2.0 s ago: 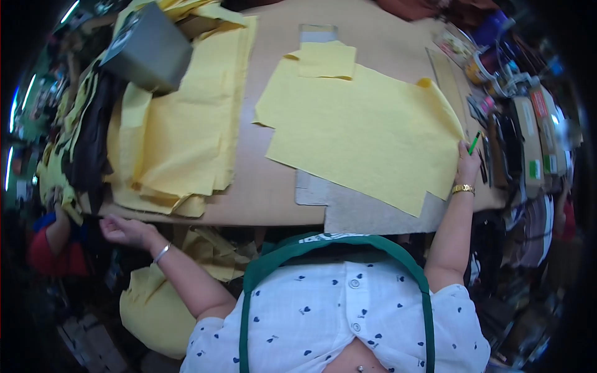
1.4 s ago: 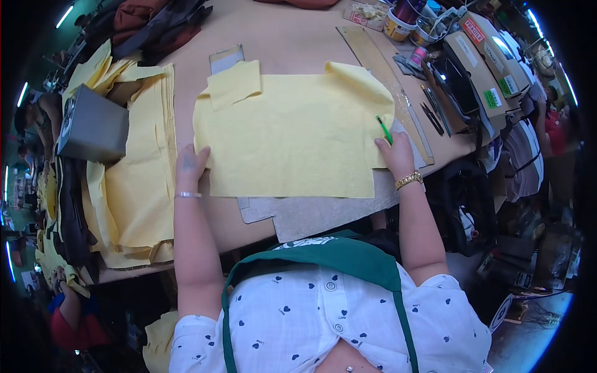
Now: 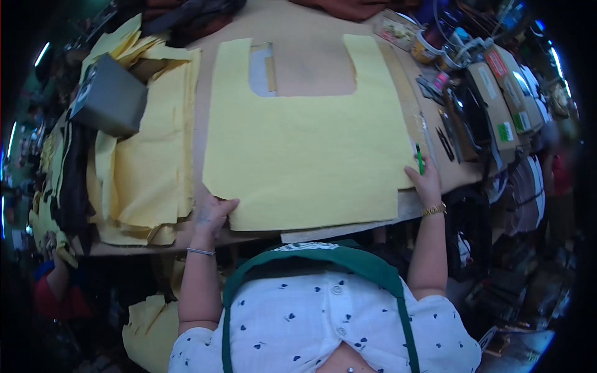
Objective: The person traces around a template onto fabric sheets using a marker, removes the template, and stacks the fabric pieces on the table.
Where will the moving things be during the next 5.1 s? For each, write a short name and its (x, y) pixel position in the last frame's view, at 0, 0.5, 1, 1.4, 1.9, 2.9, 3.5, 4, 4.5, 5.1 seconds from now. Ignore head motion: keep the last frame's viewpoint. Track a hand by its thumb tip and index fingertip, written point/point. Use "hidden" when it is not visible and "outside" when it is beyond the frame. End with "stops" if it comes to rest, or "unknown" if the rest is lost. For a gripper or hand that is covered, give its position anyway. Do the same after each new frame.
yellow U-shaped fabric piece: (308, 157) (312, 158) (314, 159) (327, 148) (309, 159) (342, 152) (341, 152) (300, 94) stops
gray cardboard template: (322, 232) (322, 232) (417, 198) (453, 143) (446, 97) (491, 141) (484, 134) (465, 128) (495, 152) (449, 141)
green marker pen: (420, 160) (426, 155) (438, 131) (490, 123) (512, 172) (517, 246) (518, 248) (519, 244) (526, 263) (562, 272)
left hand: (238, 199)/(233, 188) (283, 188)/(268, 160) (288, 187)/(272, 158) (287, 186)/(261, 152) (297, 187)/(273, 152) (370, 68)/(359, 66) (362, 49)/(350, 43) (237, 200)/(215, 183) (226, 178)/(214, 162) (281, 124)/(282, 102)
right hand: (408, 168)/(416, 156) (423, 160)/(427, 156) (427, 134)/(432, 138) (473, 125)/(472, 117) (503, 145)/(503, 143) (515, 218)/(517, 214) (518, 227)/(521, 225) (518, 223)/(517, 222) (528, 236)/(532, 234) (550, 257)/(552, 236)

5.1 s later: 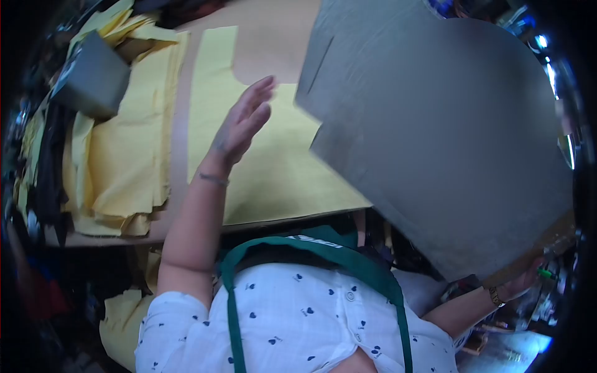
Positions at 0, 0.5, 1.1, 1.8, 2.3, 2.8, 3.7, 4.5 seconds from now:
gray cardboard template: (438, 140) (291, 143) (288, 142) (282, 144) (282, 147) (282, 147) (297, 145) (288, 143)
green marker pen: (546, 274) (398, 120) (387, 119) (387, 124) (390, 122) (386, 122) (398, 117) (400, 119)
left hand: (268, 109)/(271, 87) (190, 150)/(187, 140) (202, 150)/(183, 133) (209, 163)/(181, 137) (210, 168)/(183, 141) (210, 170)/(191, 145) (208, 160)/(187, 145) (208, 188)/(191, 173)
right hand: (534, 260)/(536, 240) (390, 123)/(397, 119) (380, 119)/(388, 113) (379, 123)/(389, 112) (380, 123)/(389, 112) (376, 127)/(387, 120) (382, 130)/(396, 130) (384, 132)/(397, 130)

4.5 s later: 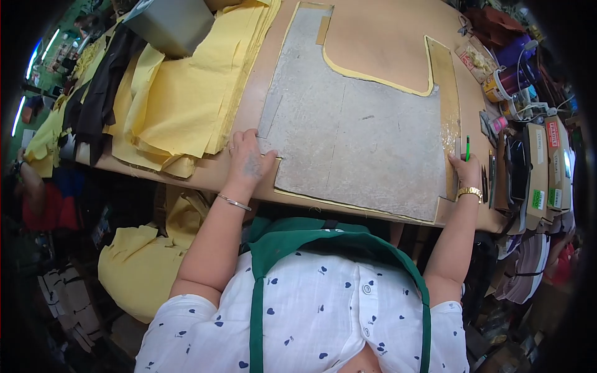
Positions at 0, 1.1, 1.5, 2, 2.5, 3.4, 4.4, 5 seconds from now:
gray cardboard template: (362, 135) (368, 122) (365, 128) (367, 128) (357, 119) (357, 119) (358, 118) (364, 120)
green marker pen: (467, 149) (465, 133) (463, 137) (464, 140) (470, 142) (468, 143) (466, 144) (464, 144)
left hand: (269, 152)/(256, 133) (255, 115)/(253, 101) (268, 94)/(264, 81) (268, 100)/(264, 84) stops
right hand: (450, 157)/(462, 159) (447, 142)/(461, 143) (448, 147)/(457, 143) stops

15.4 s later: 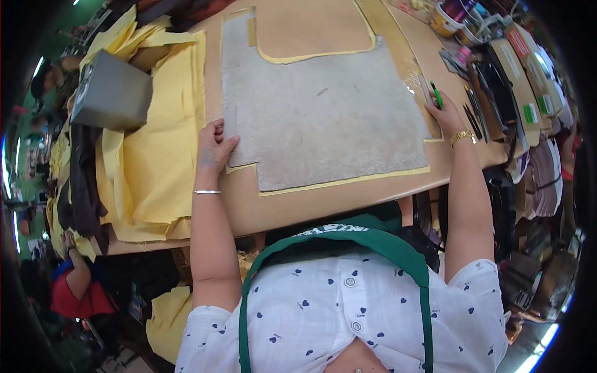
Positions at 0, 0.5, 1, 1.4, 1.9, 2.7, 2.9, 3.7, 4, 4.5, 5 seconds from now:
left hand: (237, 139)/(222, 123) (237, 139)/(221, 122) (237, 139)/(221, 123) (237, 139)/(222, 123) (236, 139)/(223, 124) (236, 138)/(224, 124) (236, 138)/(224, 125) (293, 115)/(281, 91) (294, 112)/(282, 88) stops

